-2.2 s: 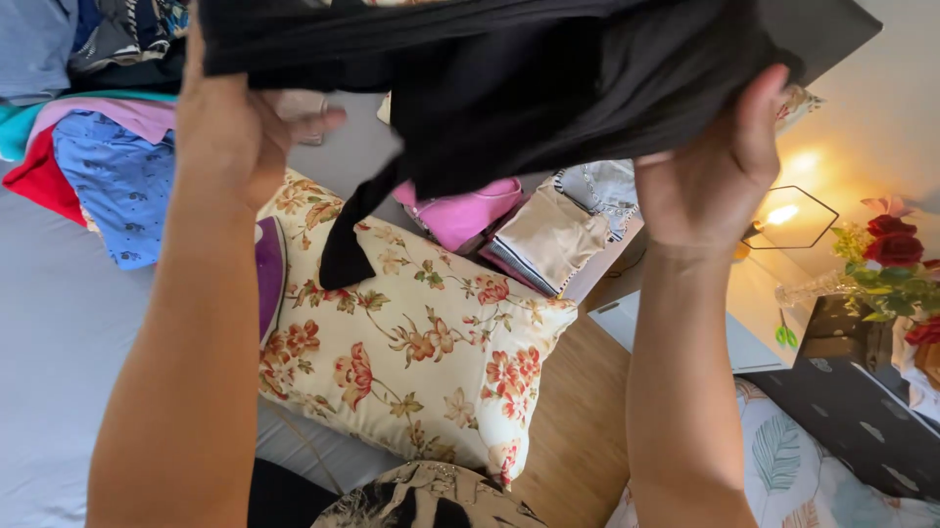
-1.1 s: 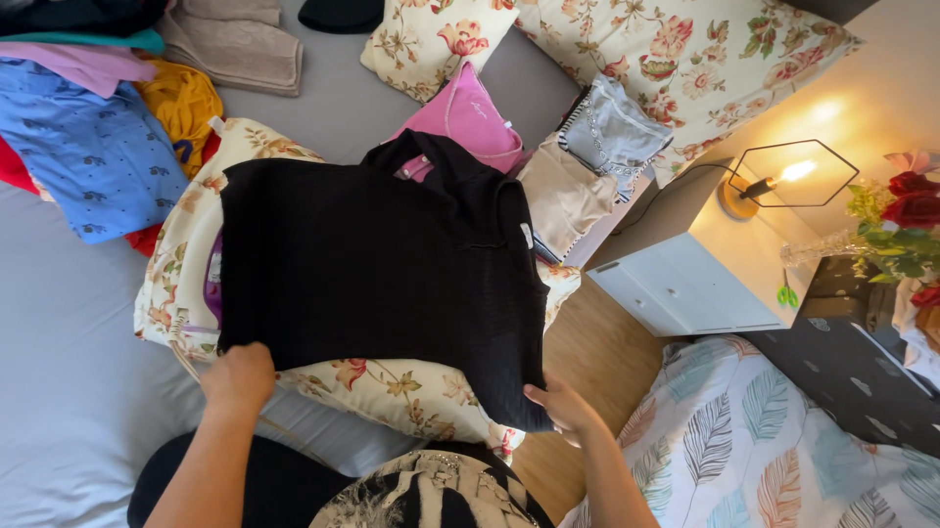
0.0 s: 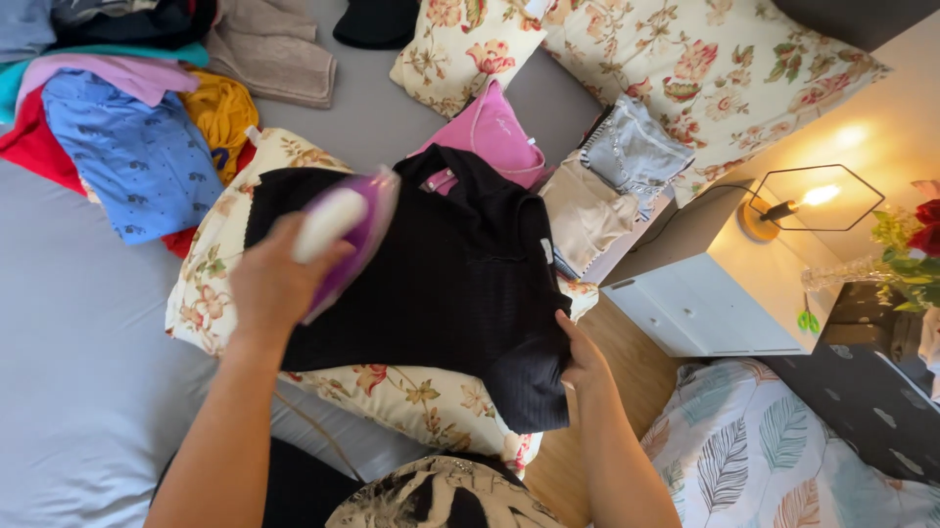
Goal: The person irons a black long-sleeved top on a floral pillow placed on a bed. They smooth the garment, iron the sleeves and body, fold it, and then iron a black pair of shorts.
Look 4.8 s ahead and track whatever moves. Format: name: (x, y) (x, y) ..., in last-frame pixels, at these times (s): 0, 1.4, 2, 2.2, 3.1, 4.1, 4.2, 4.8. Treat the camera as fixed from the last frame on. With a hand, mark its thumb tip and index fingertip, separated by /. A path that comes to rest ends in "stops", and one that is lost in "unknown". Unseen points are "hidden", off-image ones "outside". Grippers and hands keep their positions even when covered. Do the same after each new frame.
black long-sleeved top: (419, 279) (410, 267) (415, 275) (417, 273) (407, 275) (407, 260) stops
purple and white iron: (341, 242) (476, 310) (302, 320) (369, 338) (318, 332) (234, 320) (236, 326) (178, 328)
left hand: (350, 249)/(310, 224) (483, 323)/(479, 293) (312, 313)/(283, 294) (387, 352)/(379, 319) (325, 314)/(295, 299) (302, 351)/(289, 311) (299, 338)/(292, 316) (240, 346)/(244, 329)
right hand: (555, 308)/(543, 323) (584, 306)/(582, 309) (592, 309)/(589, 315) (595, 310)/(590, 316) (543, 312)/(544, 317) (559, 321)/(568, 329) (551, 328)/(562, 329) (569, 364)/(559, 353)

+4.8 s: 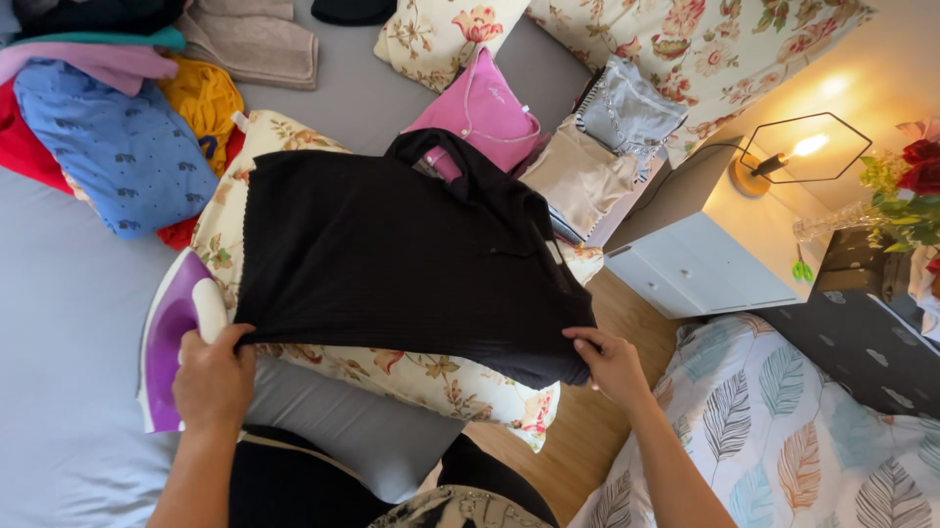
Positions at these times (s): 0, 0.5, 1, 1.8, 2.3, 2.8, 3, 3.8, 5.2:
black long-sleeved top: (411, 257) (407, 341) (419, 341) (417, 339) (413, 347) (414, 348) (405, 344) (411, 342) (446, 348)
purple and white iron: (182, 340) (162, 449) (334, 321) (376, 313) (402, 298) (465, 302) (470, 309) (173, 342) (149, 415)
left hand: (246, 351)/(248, 333) (256, 452)/(239, 381) (338, 335)/(340, 287) (398, 320)/(396, 288) (428, 299)/(424, 267) (484, 323)/(493, 293) (489, 326)/(495, 292) (201, 313)/(167, 304) (220, 283)/(223, 288)
right hand: (580, 345)/(569, 335) (562, 435)/(557, 414) (538, 270)/(555, 275) (574, 299)/(556, 281) (576, 311)/(565, 275) (578, 323)/(567, 275) (587, 323)/(582, 273) (589, 321)/(605, 285) (688, 321)/(684, 322)

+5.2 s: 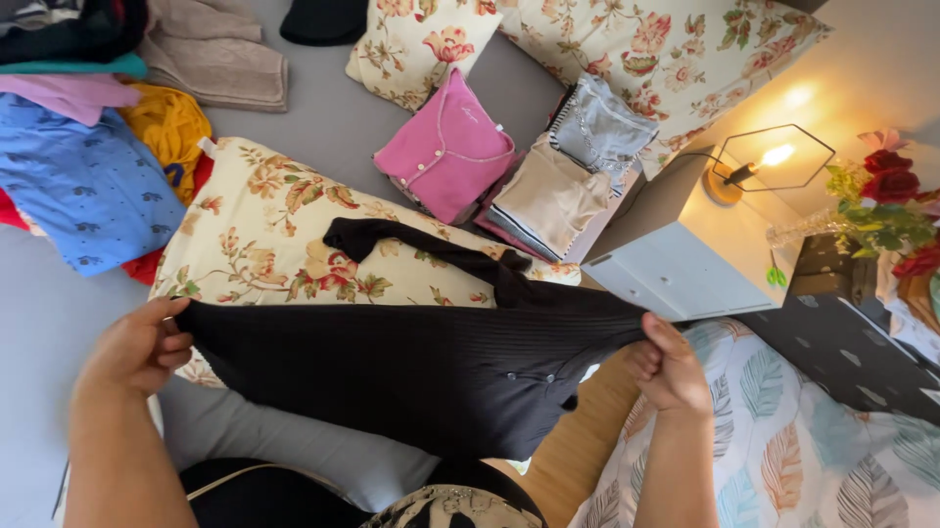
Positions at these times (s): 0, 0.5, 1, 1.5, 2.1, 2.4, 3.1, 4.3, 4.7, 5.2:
black long-sleeved top: (419, 359) (382, 171) (389, 221) (387, 305) (390, 297) (391, 297) (386, 295) (360, 299) (398, 283) (394, 286)
left hand: (178, 304)/(182, 308) (38, 125)/(38, 121) (171, 323)/(148, 306) (187, 387)/(193, 397) (261, 373)/(261, 360) (230, 361)/(235, 352) (272, 238)/(272, 232) (475, 193)/(475, 191) (369, 149)/(390, 141) (260, 273)/(291, 246)
right hand: (654, 321)/(650, 322) (709, 77)/(680, 83) (621, 326)/(606, 317) (568, 380)/(569, 388) (462, 357)/(451, 340) (463, 352)/(462, 342) (410, 333)/(406, 295) (500, 270)/(502, 265) (493, 322)/(503, 295) (520, 353)/(524, 342)

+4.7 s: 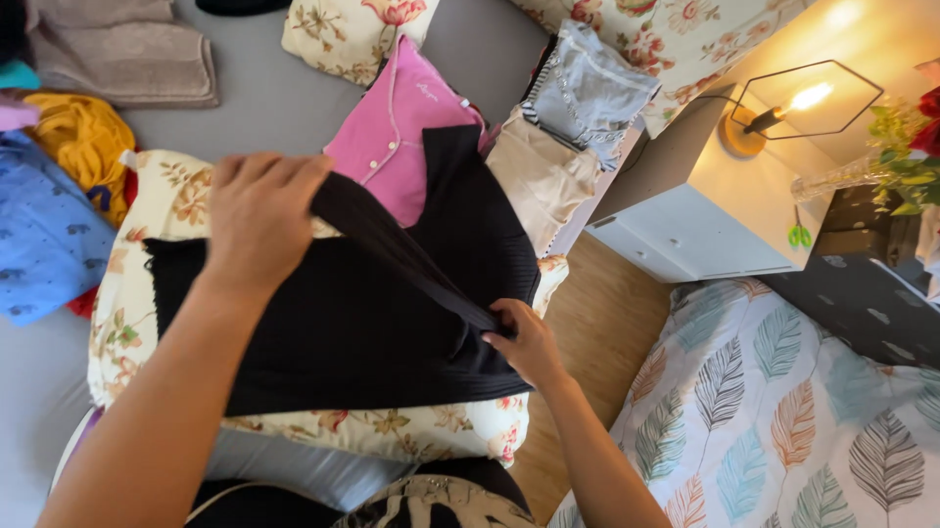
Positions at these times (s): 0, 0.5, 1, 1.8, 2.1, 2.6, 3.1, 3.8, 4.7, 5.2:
black long-sleeved top: (367, 323) (373, 311) (368, 306) (382, 295) (381, 291) (384, 299) (381, 296) (362, 310) (372, 299) (379, 300)
purple and white iron: (76, 447) (76, 447) (76, 447) (76, 447) (76, 447) (76, 447) (76, 447) (76, 447) (76, 447) outside
left hand: (306, 181)/(333, 165) (197, 340)/(229, 307) (180, 382)/(205, 367) (234, 376)/(225, 367) (213, 374)/(188, 361) (225, 383)/(224, 375) (232, 393)/(225, 391) (134, 324)/(114, 315) (178, 421)/(150, 411) (80, 506)/(3, 515)
right hand: (486, 341)/(495, 311) (517, 374)/(520, 365) (544, 380)/(535, 377) (479, 320)/(481, 326) (481, 316)/(486, 315) (485, 394)/(474, 379) (491, 386)/(485, 377) (501, 387)/(492, 388) (434, 332)/(443, 303) (382, 404)/(374, 359)

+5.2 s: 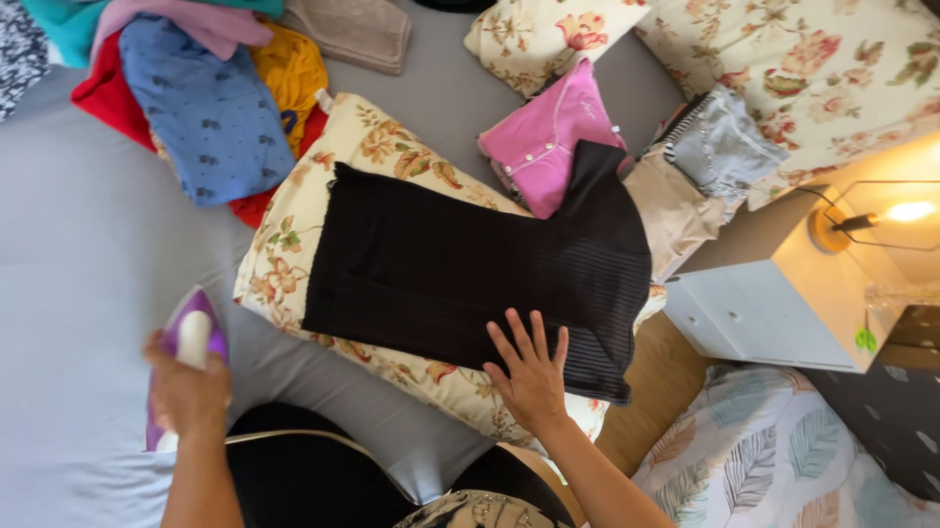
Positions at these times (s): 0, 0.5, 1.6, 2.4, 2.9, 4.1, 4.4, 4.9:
black long-sleeved top: (482, 279) (482, 279) (477, 268) (500, 282) (500, 282) (472, 288) (469, 294) (473, 308)
purple and white iron: (188, 367) (402, 310) (503, 324) (384, 308) (293, 284) (309, 154) (285, 179) (269, 230)
left hand: (209, 353)/(156, 335) (420, 337)/(424, 304) (522, 350)/(530, 316) (405, 302)/(386, 267) (260, 239)/(225, 213) (354, 181)/(351, 174) (322, 204)/(326, 190) (314, 238)/(318, 227)
right hand: (486, 366)/(494, 323) (598, 360)/(608, 355) (601, 364)/(602, 378) (525, 361)/(532, 324) (541, 354)/(545, 334) (626, 231)/(628, 232) (665, 268)/(667, 271) (655, 348)/(656, 351)

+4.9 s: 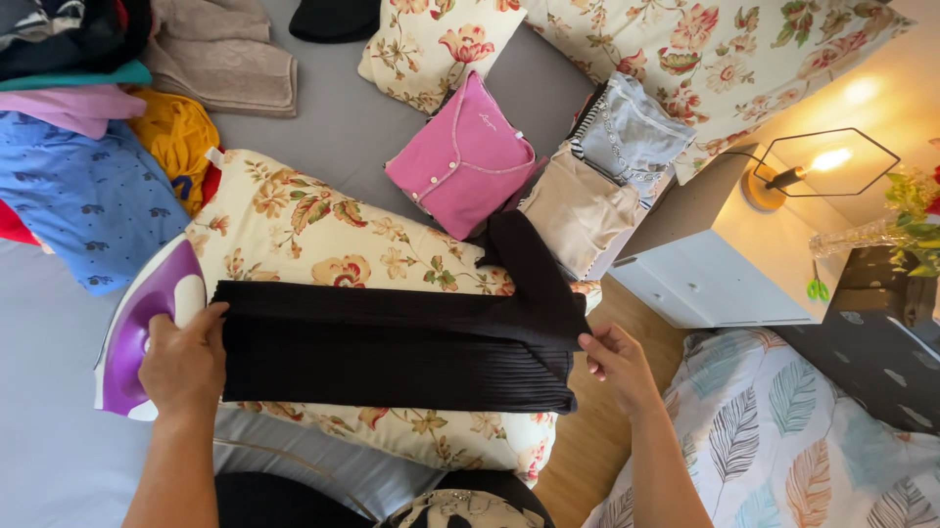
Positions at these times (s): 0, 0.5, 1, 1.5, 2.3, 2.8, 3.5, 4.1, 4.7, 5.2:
black long-sleeved top: (399, 346) (411, 339) (401, 338) (406, 334) (411, 338) (413, 332) (401, 346) (401, 345) (396, 350) (399, 354)
purple and white iron: (150, 330) (238, 368) (421, 422) (337, 412) (344, 443) stops
left hand: (216, 319)/(217, 307) (256, 364)/(218, 320) (446, 456)/(464, 415) (349, 428)/(305, 387) (459, 319)/(462, 297) (418, 253)/(411, 246) (253, 321)/(250, 312) (266, 310)/(253, 307) (236, 298)/(221, 305) (242, 304)/(224, 280)
right hand: (585, 340)/(588, 343) (553, 345)/(559, 344) (555, 338)/(561, 330) (542, 315)/(551, 301) (536, 337)/(528, 308) (531, 366)/(512, 340) (537, 327)/(527, 318) (531, 319)/(526, 310) (574, 313)/(568, 318) (576, 296)/(579, 311)

